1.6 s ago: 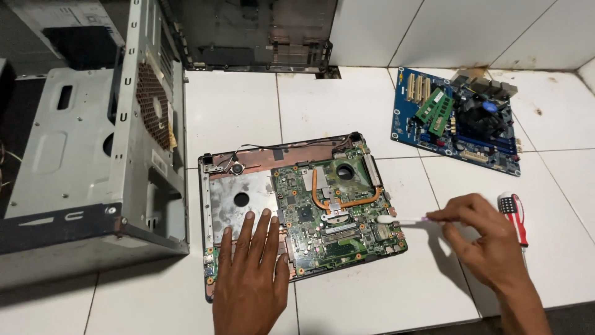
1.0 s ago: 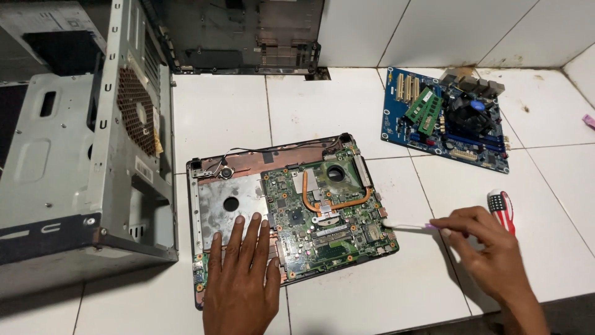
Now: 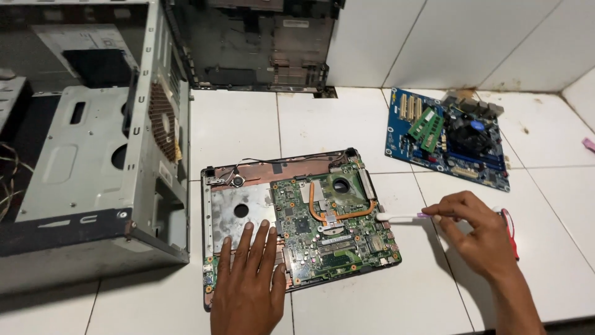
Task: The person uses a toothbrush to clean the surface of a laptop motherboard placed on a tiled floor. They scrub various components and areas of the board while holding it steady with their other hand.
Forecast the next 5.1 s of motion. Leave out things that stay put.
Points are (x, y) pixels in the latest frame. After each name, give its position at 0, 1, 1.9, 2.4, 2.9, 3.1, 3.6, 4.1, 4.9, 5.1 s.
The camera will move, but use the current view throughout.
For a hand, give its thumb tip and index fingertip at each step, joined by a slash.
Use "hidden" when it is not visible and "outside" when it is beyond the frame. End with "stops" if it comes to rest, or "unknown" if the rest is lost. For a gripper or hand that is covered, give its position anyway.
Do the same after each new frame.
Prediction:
white and purple toothbrush: (416, 216) (410, 176) (373, 171) (331, 177) (323, 182) (319, 183) (321, 195) (327, 222) (303, 259) (297, 250)
open laptop base with green motherboard: (298, 226) (298, 226) (295, 222) (292, 222) (288, 222) (286, 223) (287, 222) (288, 223) (293, 221) (293, 221)
right hand: (438, 218)/(425, 210) (422, 188)/(416, 178) (392, 180)/(385, 171) (357, 189)/(343, 174) (340, 199)/(334, 181) (334, 204)/(329, 181) (348, 213)/(331, 197) (356, 230)/(338, 218) (320, 310)/(302, 261) (303, 286)/(300, 258)

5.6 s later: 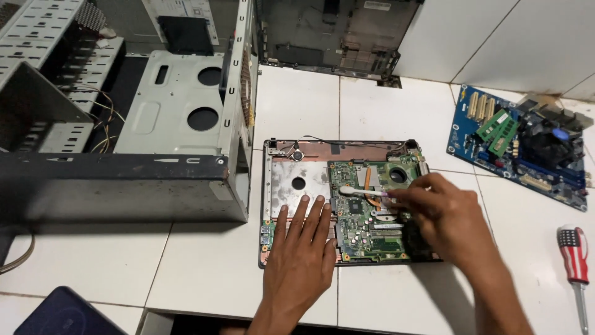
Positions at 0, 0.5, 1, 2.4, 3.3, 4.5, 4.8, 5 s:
white and purple toothbrush: (381, 194) (355, 185) (362, 203) (377, 285) (434, 263) (406, 239) (413, 255) (434, 262)
open laptop base with green motherboard: (349, 202) (351, 199) (352, 200) (352, 204) (360, 198) (344, 202) (352, 203) (362, 207)
left hand: (335, 240)/(330, 206) (337, 240)/(332, 206) (337, 240)/(332, 204) (335, 243)/(330, 207) (331, 224)/(332, 204) (321, 172)/(334, 156) (332, 177)/(341, 156) (347, 183)/(353, 160)
right hand: (405, 207)/(387, 193) (376, 221)/(360, 188) (379, 244)/(366, 203) (399, 317)/(385, 288) (457, 297)/(441, 272) (430, 260)/(417, 239) (446, 280)/(430, 256) (457, 283)/(441, 262)

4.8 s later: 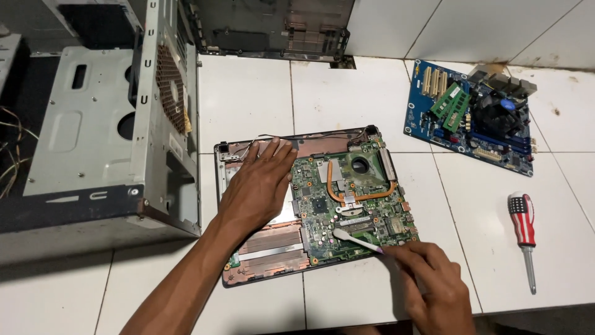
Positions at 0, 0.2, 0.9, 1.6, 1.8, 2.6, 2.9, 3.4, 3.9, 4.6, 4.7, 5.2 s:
white and purple toothbrush: (377, 248) (397, 253) (390, 252) (368, 248) (357, 287) (348, 265) (341, 275) (324, 231) (326, 232) (349, 188) (346, 174) (355, 183)
open laptop base with green motherboard: (312, 201) (323, 205) (326, 206) (327, 205) (328, 206) stops
left hand: (288, 177)/(296, 153) (305, 182)/(309, 155) (309, 182)/(315, 156) stops
right hand: (409, 270)/(392, 249) (420, 272)/(403, 253) (423, 267)/(405, 250) (399, 279)/(379, 250) (365, 314)/(361, 292) (361, 294)/(349, 272) (344, 308)/(351, 300) (324, 268)/(328, 239) (327, 263)/(330, 232) (349, 204)/(353, 196) (349, 195)/(350, 187) (358, 207)/(357, 190)

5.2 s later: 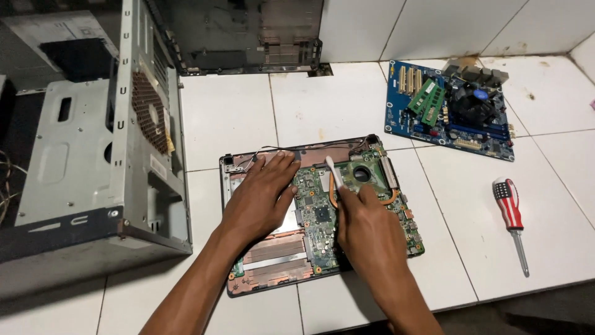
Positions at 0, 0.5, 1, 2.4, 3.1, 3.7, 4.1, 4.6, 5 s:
white and purple toothbrush: (338, 184) (419, 236) (403, 278) (423, 288) (443, 255) (414, 261) (403, 266) (355, 283) (307, 306)
left hand: (295, 189)/(299, 163) (294, 189)/(299, 162) (293, 189)/(298, 162) (281, 190)/(286, 165) stops
right hand: (343, 208)/(341, 192) (443, 266)/(428, 234) (416, 307)/(412, 291) (440, 301)/(441, 297) (445, 258)/(468, 259) (418, 259)/(439, 262) (404, 263)/(425, 267) (380, 270)/(390, 276) (337, 311)/(323, 292)

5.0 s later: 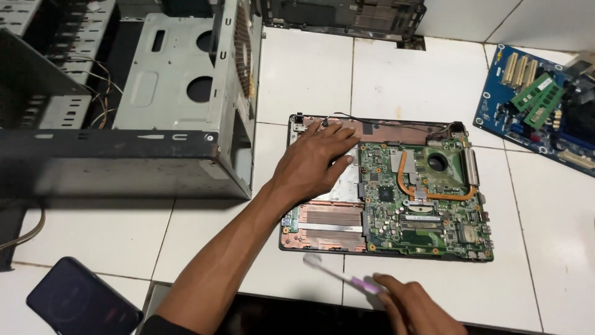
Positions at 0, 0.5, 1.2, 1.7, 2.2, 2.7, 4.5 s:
white and purple toothbrush: (350, 280) (313, 269) (296, 263) (367, 273) (459, 252) (463, 235) (451, 260)
open laptop base with green motherboard: (381, 186) (380, 187) (381, 190) (391, 179) (369, 169) (364, 188) (367, 195)
left hand: (349, 158)/(358, 138) (348, 159)/(357, 139) (324, 139)/(340, 114) (329, 132)/(343, 103) (313, 134)/(315, 103) (302, 147)/(309, 117) (311, 146)/(320, 124)
right hand: (380, 294)/(369, 272) (355, 302)/(340, 277) (317, 309)/(306, 299) (382, 308)/(377, 268) (465, 290)/(470, 251) (473, 273)/(472, 241) (466, 289)/(463, 265)

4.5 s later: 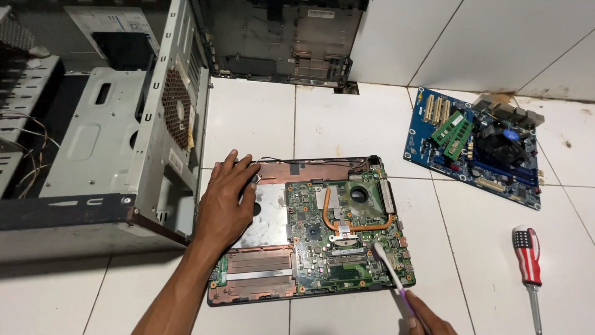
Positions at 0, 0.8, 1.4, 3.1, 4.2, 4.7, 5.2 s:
white and purple toothbrush: (398, 284) (398, 277) (399, 273) (387, 293) (370, 290) (349, 305) (344, 296)
right hand: (412, 312)/(410, 288) (403, 313)/(406, 283) (403, 307)/(403, 276) (392, 326)/(390, 296) (375, 333)/(376, 296) outside/(356, 311) outside/(351, 302)

